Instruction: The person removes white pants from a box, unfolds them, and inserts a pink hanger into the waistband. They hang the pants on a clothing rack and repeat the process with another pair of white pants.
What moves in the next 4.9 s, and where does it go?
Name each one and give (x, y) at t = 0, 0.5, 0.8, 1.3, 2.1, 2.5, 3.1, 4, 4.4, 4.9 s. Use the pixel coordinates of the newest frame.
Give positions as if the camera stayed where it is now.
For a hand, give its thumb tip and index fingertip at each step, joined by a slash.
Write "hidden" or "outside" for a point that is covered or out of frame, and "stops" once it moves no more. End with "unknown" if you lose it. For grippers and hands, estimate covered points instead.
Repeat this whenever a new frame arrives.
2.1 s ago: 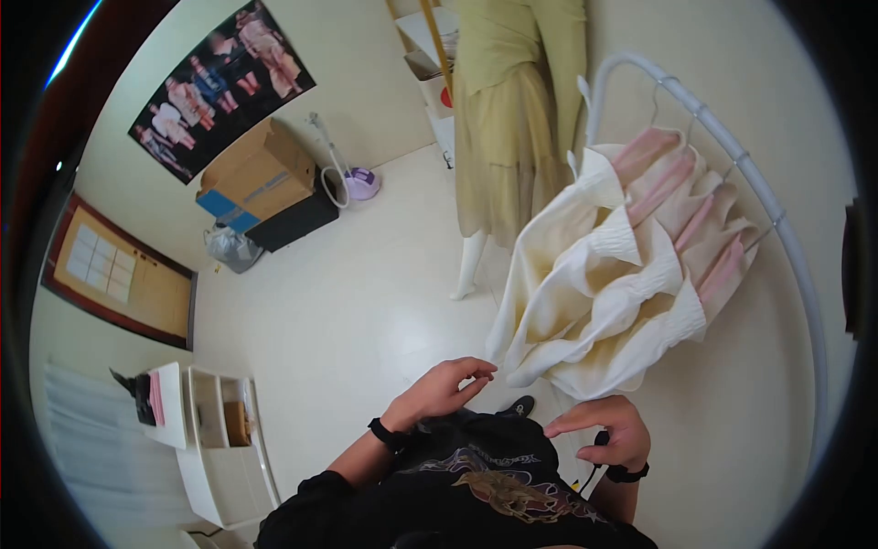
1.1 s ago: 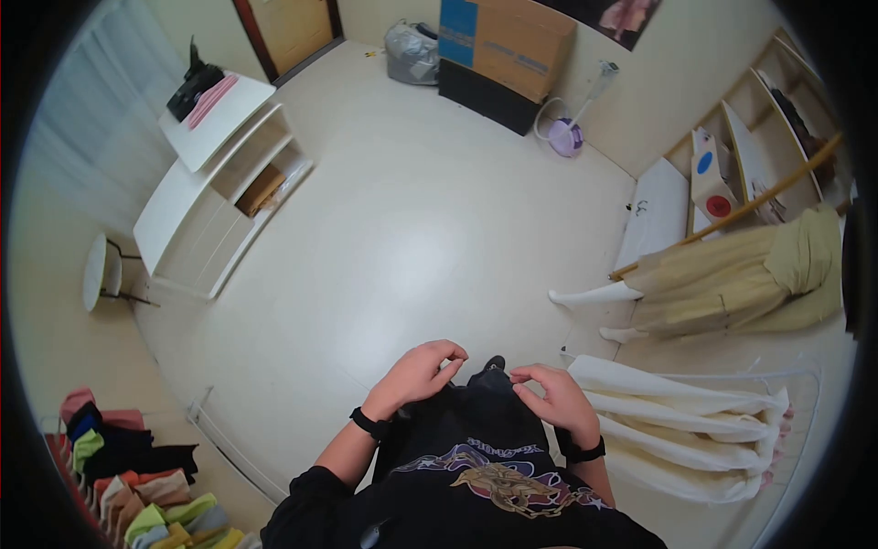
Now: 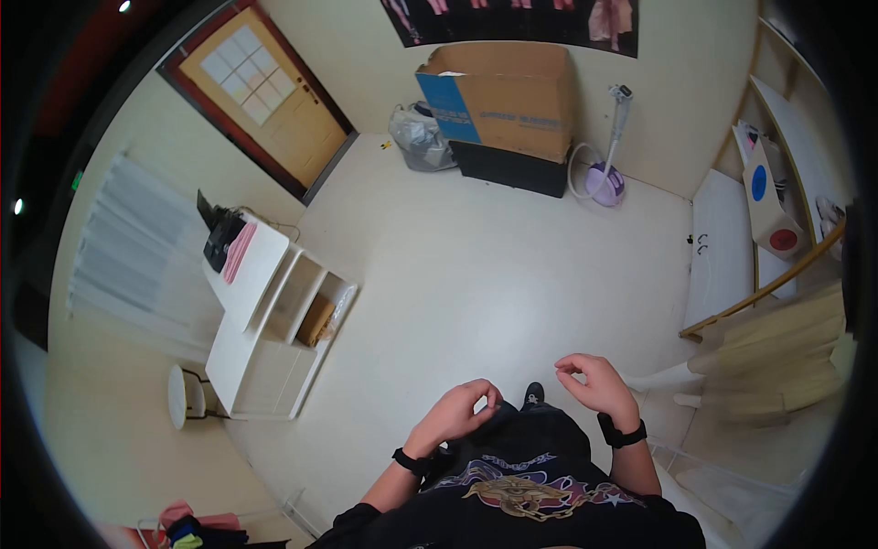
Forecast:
white pants: hidden (454, 79) (454, 79) (454, 79) (454, 79) (454, 79) (454, 79) (454, 79) (447, 80) (434, 54)
left hand: (496, 407)/(486, 405) (574, 329)/(561, 320) (571, 227)/(559, 222) (503, 157)/(495, 157) (487, 85)/(481, 86) (475, 71)/(469, 74) (425, 63)/(418, 66) (388, 83)/(385, 85) (382, 75)/(378, 75) (376, 75)/(371, 75)
right hand: (561, 376)/(560, 368) (612, 332)/(611, 329) (603, 243)/(603, 244) (536, 150)/(535, 154) (515, 64)/(515, 66) (505, 60)/(505, 62) (476, 52)/(477, 53) (449, 81)/(468, 83) (452, 87)/(467, 90) (447, 50)/(446, 54)

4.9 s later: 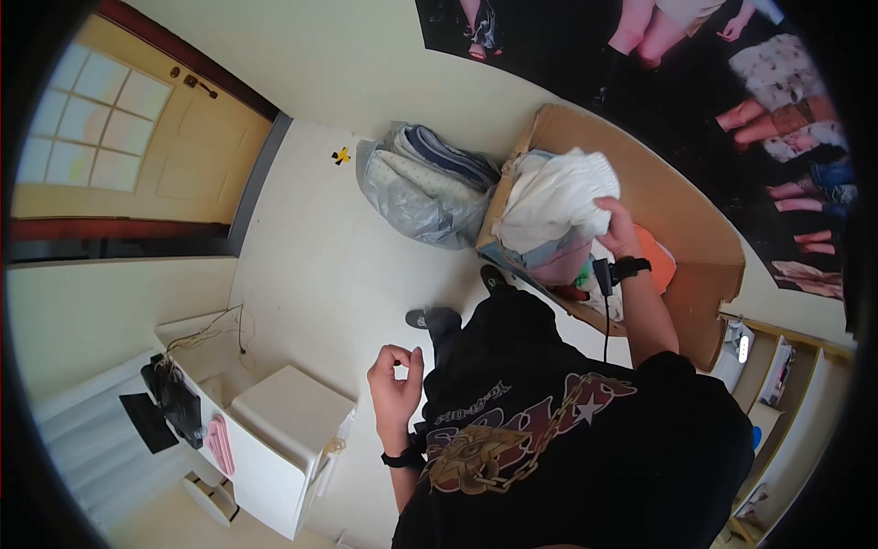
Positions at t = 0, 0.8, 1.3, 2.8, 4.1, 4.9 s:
white pants: (560, 196) (287, 315) (206, 430) (196, 480) (207, 486) (210, 487)
left hand: (416, 351)/(405, 363) (282, 405)/(236, 374) (248, 444)/(237, 440) (204, 493)/(204, 489) (221, 496)/(219, 491) (224, 494)/(223, 492)
right hand: (596, 200)/(578, 187) (276, 314)/(259, 228) (193, 421)/(184, 408) (183, 451)/(189, 463) (209, 435)/(205, 433) (207, 434)/(203, 429)

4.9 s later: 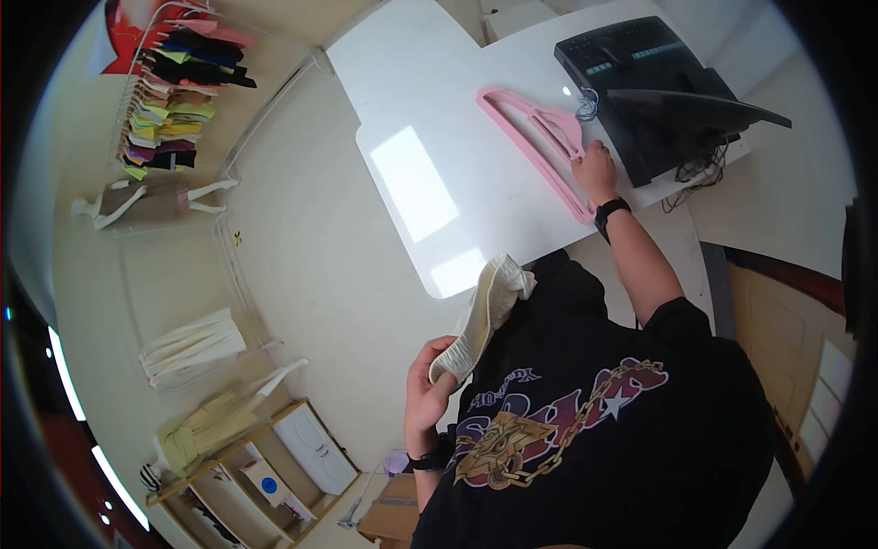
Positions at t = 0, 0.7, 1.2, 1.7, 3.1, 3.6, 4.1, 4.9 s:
white pants: (483, 316) (382, 443) (352, 469) (296, 458) (264, 448) (265, 447) (238, 418) (203, 343)
pink hanger: (543, 143) (321, 240) (313, 383) (328, 428) (268, 418) (271, 429) (241, 408) (208, 335)
left hand: (452, 376)/(458, 342) (387, 463)/(380, 443) (358, 481)/(345, 465) (304, 474)/(290, 464) (268, 460)/(262, 458) (270, 457)/(269, 456) (239, 443)/(239, 441) (199, 356)/(201, 352)
right hand: (581, 158)/(593, 152) (342, 276)/(348, 307) (316, 425)/(334, 429) (303, 429)/(299, 423) (243, 426)/(256, 425) (252, 435)/(255, 429) (231, 384)/(232, 377) (203, 322)/(203, 320)

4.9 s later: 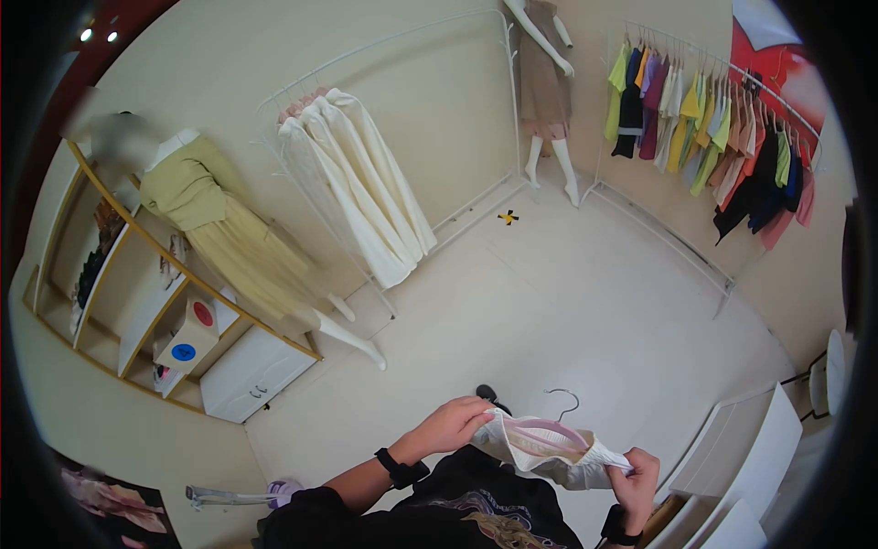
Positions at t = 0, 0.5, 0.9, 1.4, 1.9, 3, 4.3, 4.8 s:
white pants: (546, 453) (569, 341) (498, 312) (456, 232) (472, 170) (386, 144) (378, 142) (378, 142)
pink hanger: (546, 432) (483, 219) (409, 186) (418, 102) (399, 63) (330, 63) (331, 72) (331, 72)
left hand: (488, 416)/(494, 412) (456, 252)/(459, 247) (394, 243)/(394, 239) (380, 172)/(367, 165) (382, 155)/(375, 151) (353, 151)/(353, 154) (401, 187)/(399, 192) (461, 251)/(458, 260)
right hand: (610, 464)/(617, 468) (604, 296)/(610, 296) (511, 234)/(513, 243) (497, 129)/(489, 137) (449, 98)/(444, 98) (361, 103)/(354, 99) (377, 133)/(380, 126) (418, 214)/(414, 213)

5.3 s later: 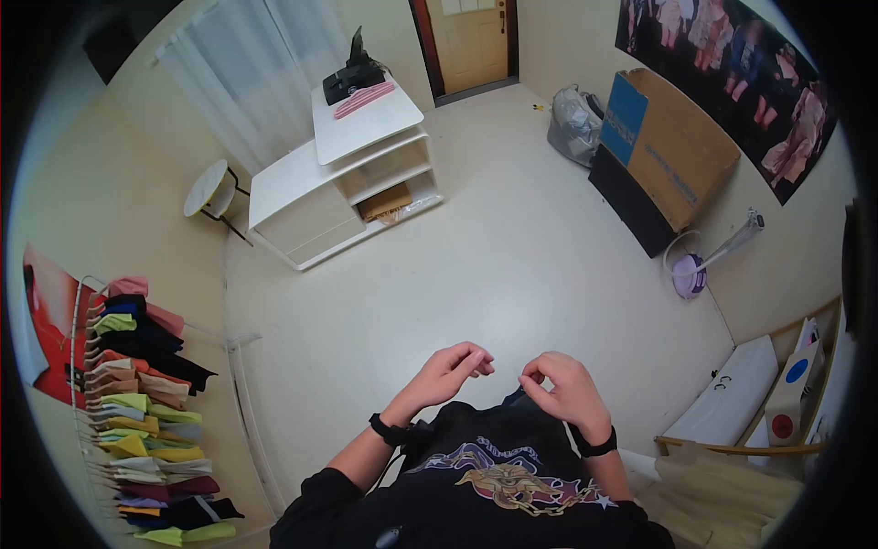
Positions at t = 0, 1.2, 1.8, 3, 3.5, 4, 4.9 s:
white pants: hidden (636, 97) (636, 97) (636, 97) (636, 97) (633, 97) (636, 21)
left hand: (480, 356)/(489, 361) (679, 221)/(669, 240) (661, 138)/(652, 154) (611, 67)/(612, 69) (591, 63)/(591, 65) (592, 57)/(591, 60) (592, 51)/(593, 56)
right hand: (525, 377)/(532, 377) (657, 199)/(656, 191) (636, 136)/(632, 128) (655, 70)/(654, 71) (635, 92)/(637, 96) (628, 103)/(638, 105) (645, 27)/(641, 23)

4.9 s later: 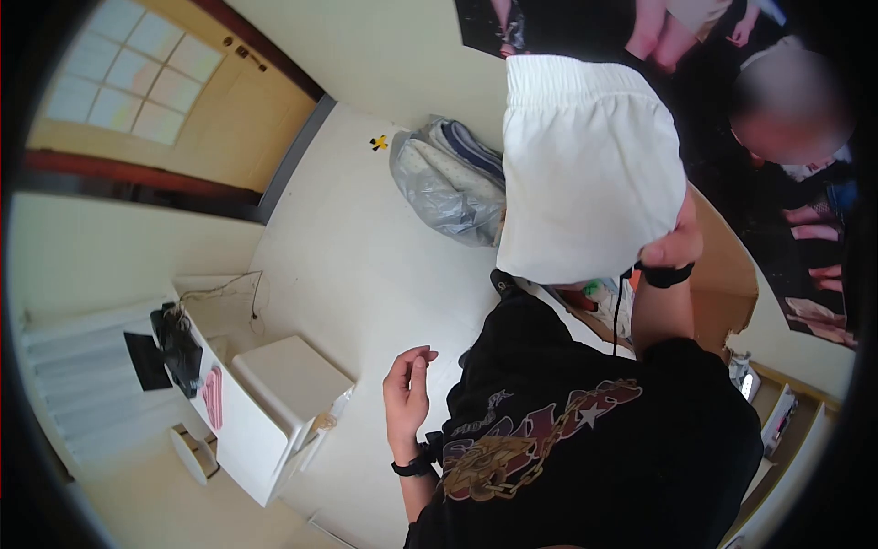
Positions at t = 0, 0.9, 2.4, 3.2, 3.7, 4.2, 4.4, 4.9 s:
white pants: (587, 172) (328, 531) (192, 388) (183, 403) (164, 404) (178, 434) (186, 446) (189, 454)
left hand: (419, 358)/(426, 350) (350, 531)/(337, 523) (195, 408)/(191, 407) (211, 436)/(200, 429) (187, 437)/(180, 431) (193, 455)/(187, 454) (202, 467)/(196, 466) (206, 472)/(200, 472)
right hand: (643, 250)/(613, 151) (367, 520)/(345, 516) (209, 363)/(200, 353) (169, 357)/(169, 366) (157, 358)/(159, 367) (206, 373)/(202, 367) (212, 372)/(209, 368) (199, 382)/(202, 375)

